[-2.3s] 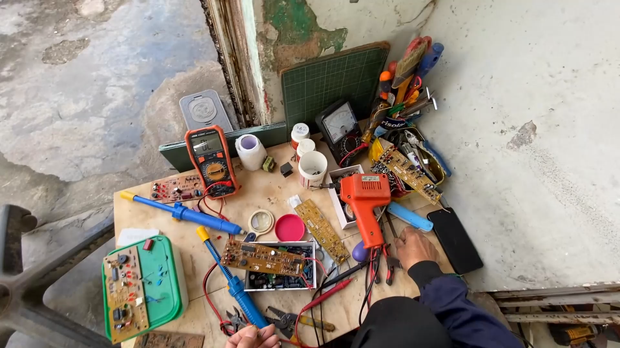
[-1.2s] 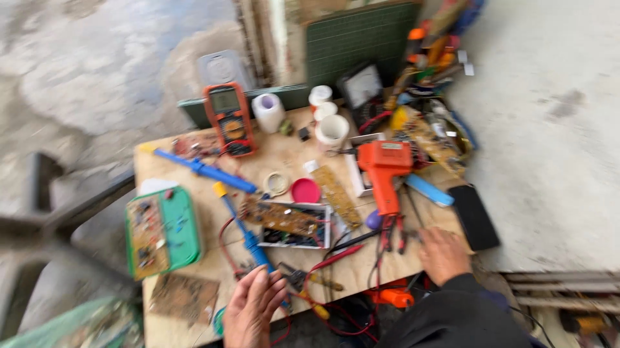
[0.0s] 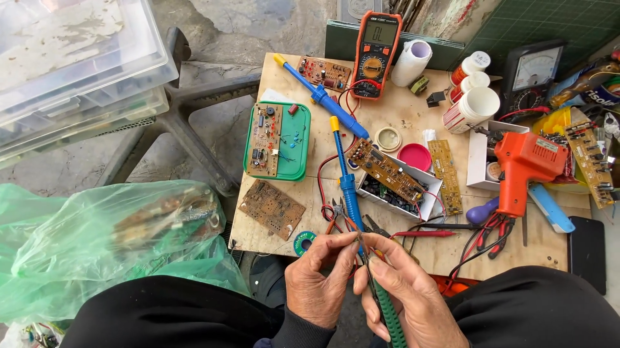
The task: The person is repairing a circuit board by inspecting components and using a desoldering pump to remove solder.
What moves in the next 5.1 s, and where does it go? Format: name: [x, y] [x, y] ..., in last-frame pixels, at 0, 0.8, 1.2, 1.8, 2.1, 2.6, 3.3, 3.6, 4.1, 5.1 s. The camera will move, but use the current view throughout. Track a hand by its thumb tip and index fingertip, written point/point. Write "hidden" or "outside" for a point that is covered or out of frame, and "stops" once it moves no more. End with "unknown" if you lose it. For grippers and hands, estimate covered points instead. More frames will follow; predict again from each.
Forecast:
green-handled utility knife: [383, 298] [390, 290] [394, 289] [322, 266] stops
orange-handled wire cutters: [338, 217] [338, 217] [338, 217] [347, 230] [349, 224] [382, 189] [335, 266] [369, 263] [366, 259] [372, 264]
small electronic component: [356, 237] [356, 246] [345, 242] [312, 236] [312, 238] [319, 233] [325, 224] [326, 224] [335, 231] [340, 238]
left hand: [355, 246]/[357, 237] [351, 253]/[355, 243] [345, 251]/[342, 241] [303, 239]/[306, 230] [302, 239]/[311, 232] [307, 239]/[311, 229] [320, 232]/[317, 225] [319, 233]/[320, 221] [328, 240]/[332, 227] [336, 245]/[335, 236]
right hand: [375, 260]/[355, 237] [383, 264]/[358, 241] [388, 251]/[375, 230] [350, 230]/[356, 219] [352, 229]/[358, 228] [403, 208]/[404, 199] [337, 273]/[331, 253] [357, 266]/[343, 262] [354, 265]/[354, 238] [360, 271]/[358, 248]

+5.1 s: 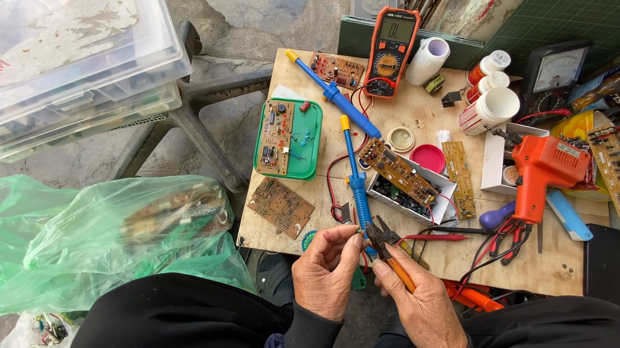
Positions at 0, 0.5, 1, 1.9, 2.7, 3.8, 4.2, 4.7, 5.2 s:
left hand: [358, 240]/[356, 231] [362, 242]/[362, 232] [360, 241]/[362, 232] [359, 241]/[361, 231] [360, 241]/[355, 230] [350, 235]/[349, 223] stops
right hand: [379, 267]/[375, 244] [378, 269]/[379, 244] [379, 270]/[380, 247] [379, 274]/[384, 250] [385, 268]/[387, 252] [375, 272]/[374, 250] [374, 274]/[375, 251] [376, 275]/[378, 252] [379, 274]/[383, 251]

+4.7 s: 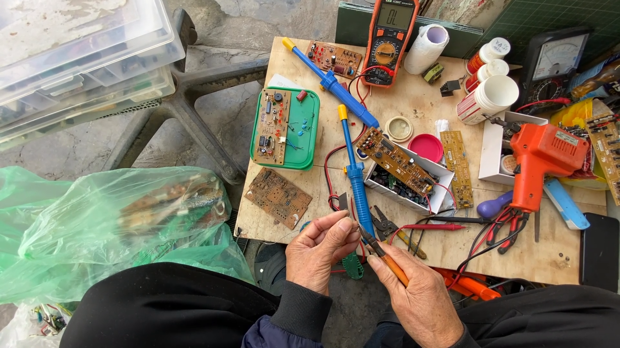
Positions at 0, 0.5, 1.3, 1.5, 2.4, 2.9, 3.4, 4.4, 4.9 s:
green-handled utility knife: [350, 255] [350, 255] [350, 255] [350, 255] [350, 255] [331, 215] [337, 227] [389, 279] [377, 278]
orange-handled wire cutters: [385, 256] [387, 257] [378, 256] [389, 249] [463, 205] [457, 212] stops
small electronic component: [354, 222] [350, 218] [347, 215] [333, 215] [293, 209] [311, 208] [317, 211] [343, 219] [342, 221]
left hand: [345, 225]/[345, 214] [343, 224]/[347, 216] [345, 226]/[346, 218] [327, 216]/[328, 214] [284, 211]/[285, 207] [309, 214]/[305, 202] [319, 220]/[318, 210] [342, 227]/[340, 216] [342, 230]/[339, 219]
right hand: [372, 265]/[374, 243] [375, 264]/[380, 241] [371, 267]/[378, 245] [374, 250]/[380, 241] [465, 201]/[473, 213] [340, 235]/[356, 211] [383, 222]/[383, 198] [364, 250]/[353, 220] [366, 250]/[350, 225]

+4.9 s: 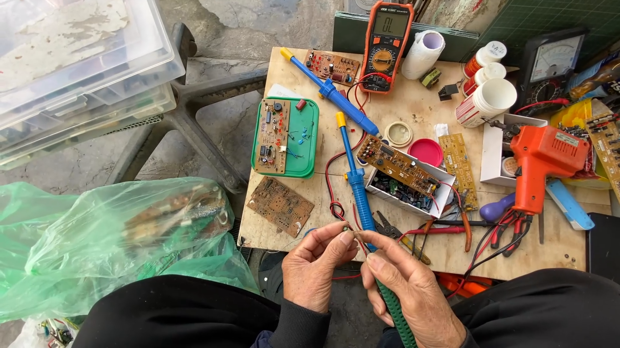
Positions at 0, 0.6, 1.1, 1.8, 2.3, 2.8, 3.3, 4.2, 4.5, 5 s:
green-handled utility knife: [387, 293] [390, 300] [390, 296] [396, 295] [396, 300] [394, 299] [393, 299] [396, 299] stops
small electronic component: [347, 228] [350, 231] [350, 232] [361, 236] [363, 239] [359, 237] [362, 240] stops
left hand: [347, 238]/[344, 226] [348, 240]/[346, 229] [349, 242]/[347, 230] [356, 246]/[355, 238] [358, 247]/[358, 241] [354, 246]/[354, 237] [357, 248]/[357, 243] [358, 246]/[361, 250] stops

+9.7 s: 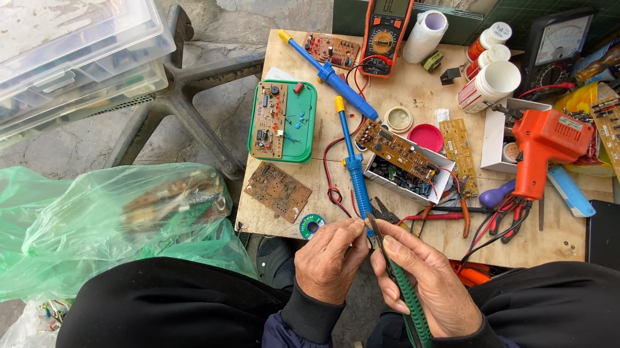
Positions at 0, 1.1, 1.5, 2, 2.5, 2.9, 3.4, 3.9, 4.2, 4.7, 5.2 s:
small electronic component: [366, 222] [368, 221] [367, 221] [357, 217] [357, 214] [356, 213] [356, 214] [357, 215] [357, 215] [363, 218] [364, 220]
left hand: [360, 227]/[362, 228] [364, 229]/[363, 227] [365, 225]/[361, 226] [349, 219]/[348, 221] [354, 222]/[352, 219] [352, 219]/[352, 217] [353, 221]/[352, 220] [353, 222]/[353, 222] [354, 222]/[353, 222] [360, 225]/[360, 222] [360, 227]/[362, 223]

